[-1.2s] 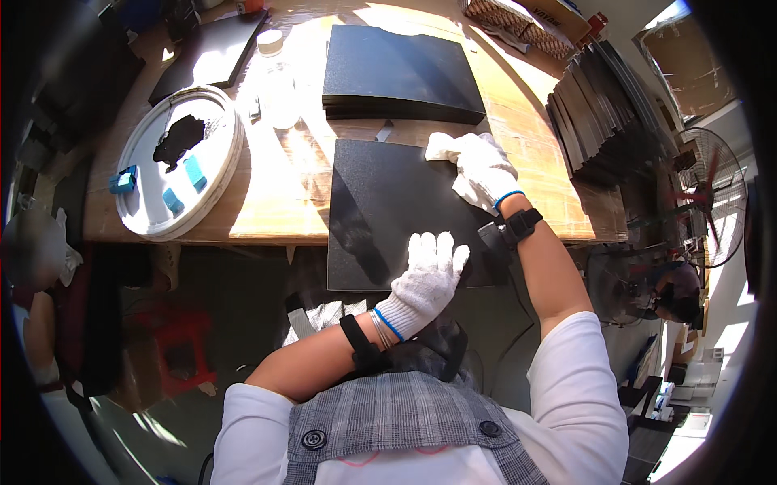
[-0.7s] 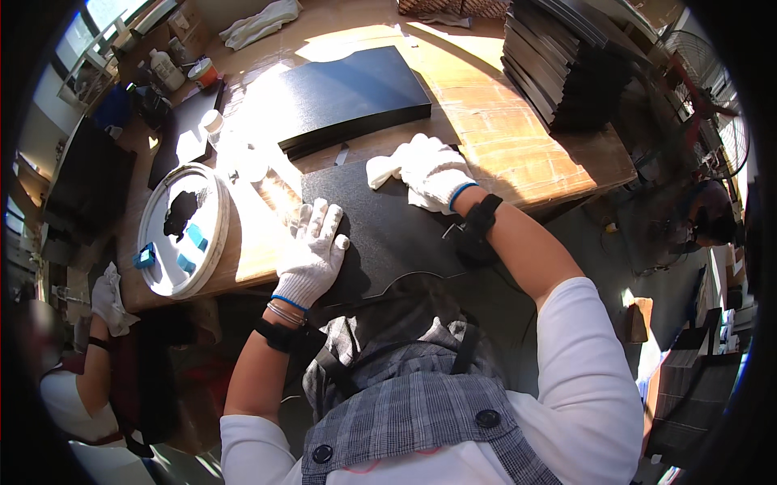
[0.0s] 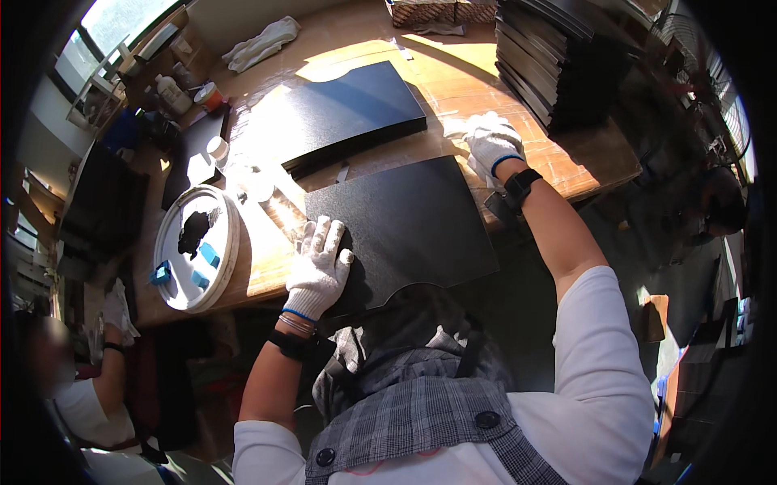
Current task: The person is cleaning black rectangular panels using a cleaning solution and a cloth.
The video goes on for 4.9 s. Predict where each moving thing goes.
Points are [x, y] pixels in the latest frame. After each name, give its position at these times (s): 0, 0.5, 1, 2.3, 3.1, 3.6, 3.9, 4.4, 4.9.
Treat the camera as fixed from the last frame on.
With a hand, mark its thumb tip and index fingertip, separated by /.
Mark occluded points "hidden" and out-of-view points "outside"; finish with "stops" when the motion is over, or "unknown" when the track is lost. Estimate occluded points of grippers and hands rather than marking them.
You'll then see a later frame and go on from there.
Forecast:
black notched panel: [398, 230] [399, 217] [396, 226] [384, 248] [406, 259] [405, 278] [405, 267] [384, 246] [418, 206]
white cleaning cloth: [466, 138] [413, 244] [546, 256] [332, 188] [473, 189] [306, 240] [459, 173] [505, 270] [467, 308]
left hand: [345, 255]/[336, 225] [337, 247]/[334, 220] [334, 253]/[331, 228] [357, 299]/[362, 290] [370, 345]/[367, 344] [379, 355]/[374, 348] [365, 346]/[366, 343] [346, 339]/[336, 346] [385, 333]/[385, 337]
right hand: [466, 144]/[470, 134] [384, 284]/[380, 266] [552, 226]/[550, 219] [345, 201]/[353, 187] [468, 180]/[463, 162] [301, 250]/[303, 236] [457, 186]/[455, 171] [508, 250]/[499, 233] [481, 270]/[461, 282]

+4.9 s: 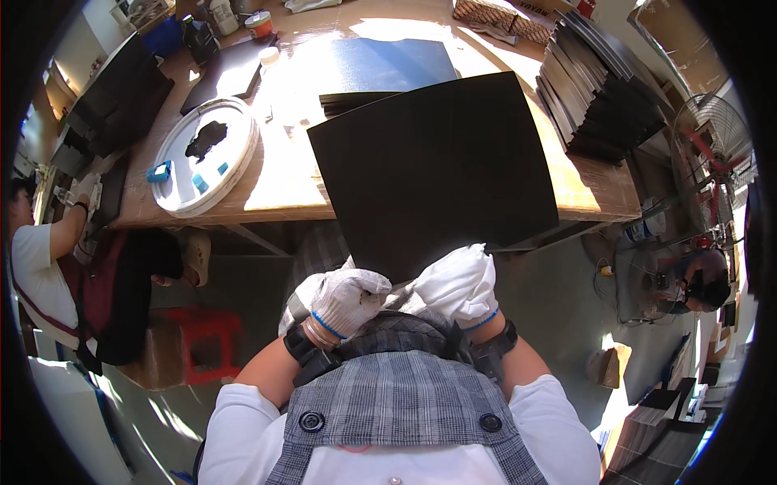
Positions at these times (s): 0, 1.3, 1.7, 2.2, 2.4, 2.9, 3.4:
black notched panel: [435, 172] [387, 209] [384, 200] [381, 164] stops
white cleaning cloth: [455, 281] [509, 149] stops
left hand: [373, 283]/[372, 286] [314, 260]/[325, 237] [324, 261]/[336, 245] [308, 219]/[305, 217] [316, 219]/[293, 195] [190, 211]/[219, 198] [200, 285]/[205, 268]
right hand: [478, 247]/[457, 253] [453, 156]/[462, 130] [411, 179]/[413, 150] [423, 171]/[405, 185] [373, 179]/[352, 189] [255, 252]/[235, 230] [345, 346]/[327, 346]

